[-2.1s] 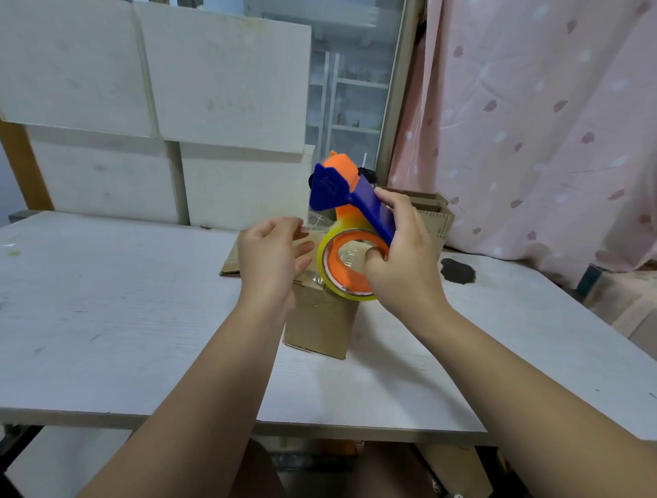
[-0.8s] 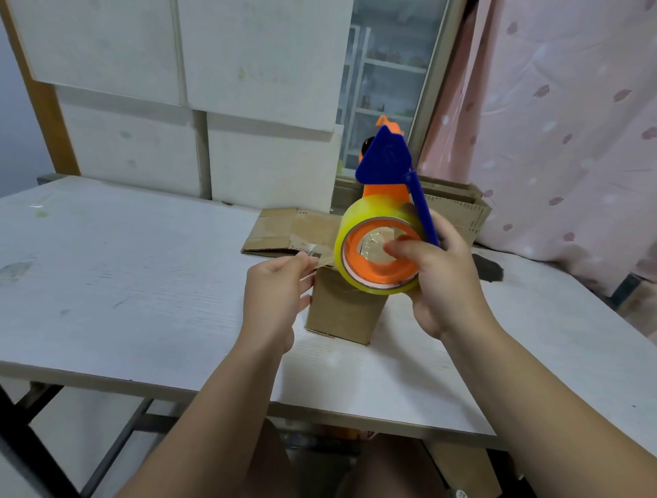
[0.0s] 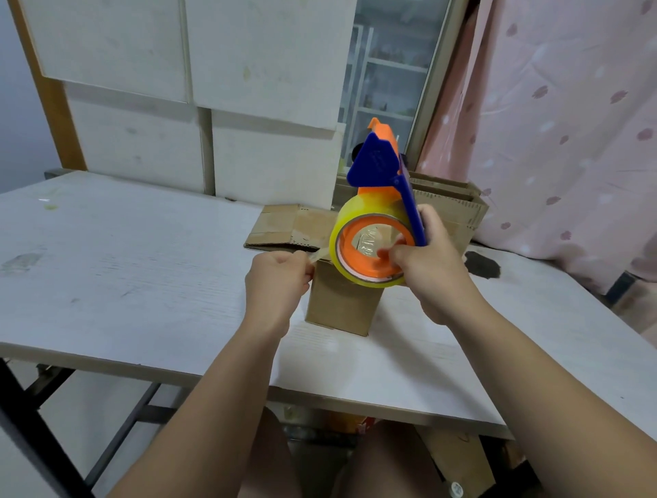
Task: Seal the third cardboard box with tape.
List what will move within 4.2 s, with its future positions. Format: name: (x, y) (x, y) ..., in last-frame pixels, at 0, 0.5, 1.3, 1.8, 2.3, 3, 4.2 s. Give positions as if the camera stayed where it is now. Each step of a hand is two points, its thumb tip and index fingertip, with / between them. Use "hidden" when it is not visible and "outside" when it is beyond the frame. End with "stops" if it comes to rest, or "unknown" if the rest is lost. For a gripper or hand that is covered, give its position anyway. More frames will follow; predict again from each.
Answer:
orange and blue tape dispenser with yellow tape: (376, 203) (372, 206) (375, 204) (374, 203) (374, 203) (376, 215) (430, 227)
small closed taped cardboard box: (345, 291) (345, 291) (345, 291) (345, 291) (351, 291) (349, 283) (350, 271)
left hand: (306, 261)/(313, 276) (313, 273)/(302, 273) (317, 267)/(314, 236) (311, 274)/(312, 243) (342, 271)/(336, 249) (341, 267)/(337, 249) (337, 283)/(339, 253)
right hand: (377, 250)/(389, 213) (379, 252)/(391, 215) (379, 249)/(393, 210) (378, 248)/(392, 206) (372, 249)/(386, 213) (406, 227)/(384, 186) (440, 246)/(430, 215)

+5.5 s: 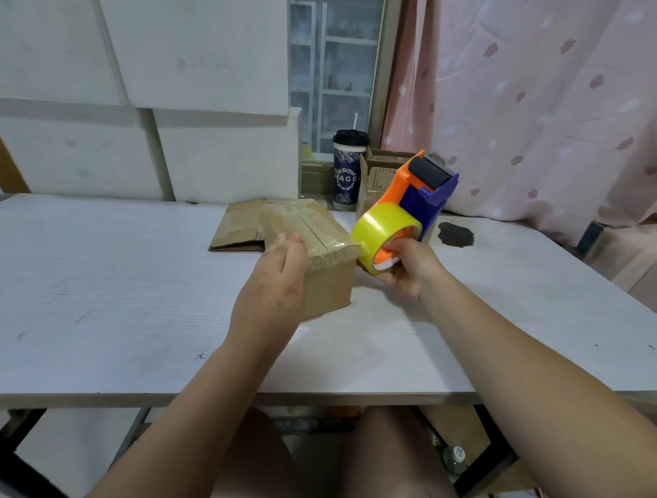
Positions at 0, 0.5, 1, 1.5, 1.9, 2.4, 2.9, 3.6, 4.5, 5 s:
orange and blue tape dispenser with yellow tape: (401, 216) (398, 228) (384, 230) (384, 226) (388, 255) (400, 248) (402, 281) (392, 286) (416, 294) (424, 297)
small closed taped cardboard box: (314, 259) (308, 253) (300, 252) (299, 250) (302, 250) (300, 251) (293, 251) (296, 249) (304, 255) (305, 255)
left hand: (289, 280)/(298, 246) (313, 284)/(315, 246) (314, 271)/(296, 258) (323, 277)/(306, 252) (322, 265)/(308, 255) (327, 266)/(307, 258) (317, 274)/(297, 243) (338, 318)/(322, 287) (346, 268)/(325, 277) (328, 257)/(311, 285)
right hand: (377, 246)/(380, 237) (365, 260)/(379, 244) (376, 248)/(391, 228) (389, 246)/(388, 201) (398, 266)/(386, 228) (408, 264)/(401, 219) (407, 276)/(375, 239) (388, 252)/(365, 254) unknown

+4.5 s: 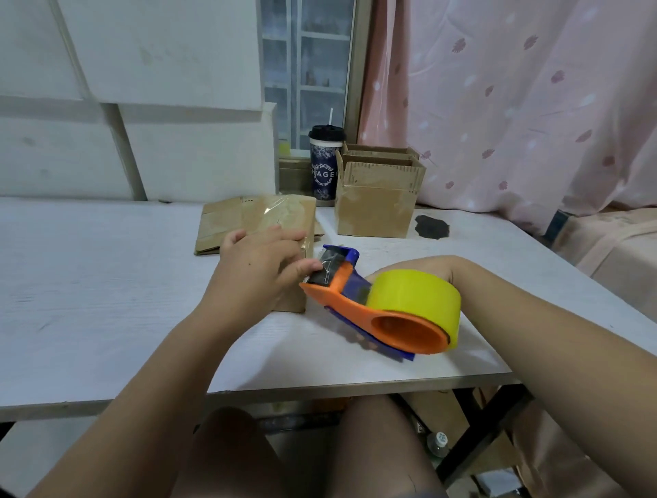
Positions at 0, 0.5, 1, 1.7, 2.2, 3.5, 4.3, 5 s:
orange and blue tape dispenser with yellow tape: (392, 285) (401, 288) (410, 273) (383, 265) (392, 256) stops
left hand: (321, 261)/(302, 271) (304, 251)/(287, 279) (308, 274)/(308, 236) (298, 256)/(312, 236) (284, 264)/(292, 243) (236, 234)/(249, 215) (259, 266)/(252, 249) (269, 217)/(288, 231)

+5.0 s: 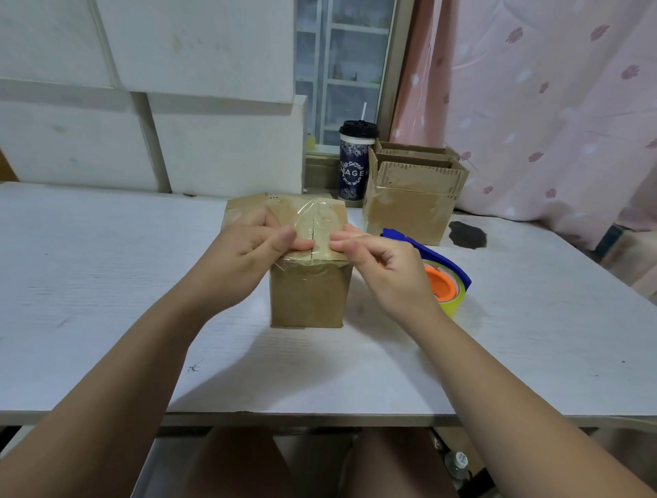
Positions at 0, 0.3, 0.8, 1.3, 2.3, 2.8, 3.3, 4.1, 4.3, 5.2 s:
orange and blue tape dispenser with yellow tape: (433, 271) (433, 271) (433, 271) (433, 271) (433, 271) (416, 275) (416, 272) (402, 166) (391, 160) (347, 174)
small closed taped cardboard box: (310, 263) (309, 263) (311, 262) (310, 266) (285, 280) (266, 285) (299, 281) (340, 268) (321, 278) (321, 278)
left hand: (302, 223)/(320, 238) (309, 261)/(321, 248) (311, 272)/(318, 248) (288, 262)/(312, 240) (266, 255)/(275, 229) (249, 220)/(270, 242) (315, 284)/(298, 242) (306, 259)/(334, 238) (300, 235)/(316, 203) (284, 156)/(312, 158)
right hand: (334, 244)/(325, 247) (328, 263)/(326, 251) (320, 271)/(331, 254) (327, 267)/(328, 255) (322, 292)/(302, 272) (430, 262)/(417, 229) (432, 285)/(431, 284) (396, 194)/(394, 183) (387, 187)/(389, 178) (352, 218)/(391, 139)

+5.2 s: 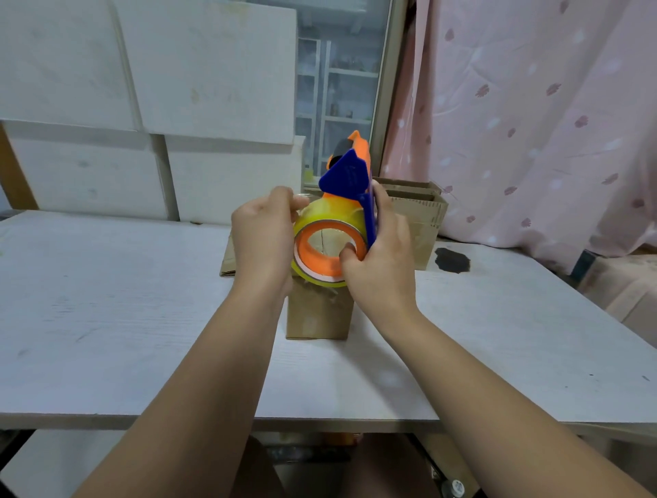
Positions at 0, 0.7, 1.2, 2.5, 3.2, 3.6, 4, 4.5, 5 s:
orange and blue tape dispenser with yellow tape: (337, 208) (355, 207) (349, 211) (335, 207) (325, 209) stops
left hand: (286, 194)/(308, 196) (278, 232)/(304, 233) (275, 254)/(301, 256) (269, 272)/(279, 266) (273, 293)/(283, 303) (273, 280)/(260, 259) (281, 287)/(273, 259) (326, 286)/(285, 234) (288, 290)/(288, 270)
right hand: (343, 244)/(375, 180) (349, 227)/(369, 204) (349, 234)/(363, 215) (339, 237)/(348, 218) (336, 246)/(336, 220) (335, 246)/(340, 217) (337, 247)/(338, 222) (338, 247)/(340, 226) (339, 255)/(343, 216)

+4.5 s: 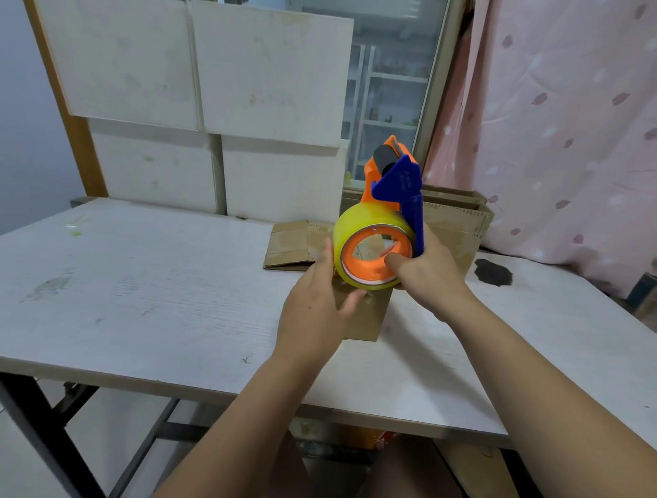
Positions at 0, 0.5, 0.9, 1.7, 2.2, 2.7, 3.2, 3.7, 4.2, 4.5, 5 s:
orange and blue tape dispenser with yellow tape: (382, 212) (379, 212) (391, 219) (430, 256) (430, 272) (420, 278) (432, 261) (439, 290) (439, 292) (461, 284) (458, 315)
small closed taped cardboard box: (361, 298) (358, 296) (358, 293) (360, 283) (358, 282) (352, 276) (345, 276) stops
left hand: (369, 285)/(333, 233) (331, 287)/(331, 268) (323, 294)/(336, 262) (354, 285)/(351, 268) (346, 302)/(348, 272) (376, 310)/(371, 271) (365, 309)/(361, 271) (370, 282)/(360, 265) (367, 276)/(358, 266) (352, 279)/(354, 268) (365, 296)/(357, 268)
right hand: (382, 249)/(388, 228) (383, 257)/(390, 219) (405, 246)/(395, 208) (460, 267)/(437, 230) (444, 300)/(425, 263) (417, 304)/(427, 243) (434, 281)/(441, 239) (457, 306)/(443, 264) (462, 296)/(432, 243) (481, 296)/(451, 242) (472, 320)/(438, 262)

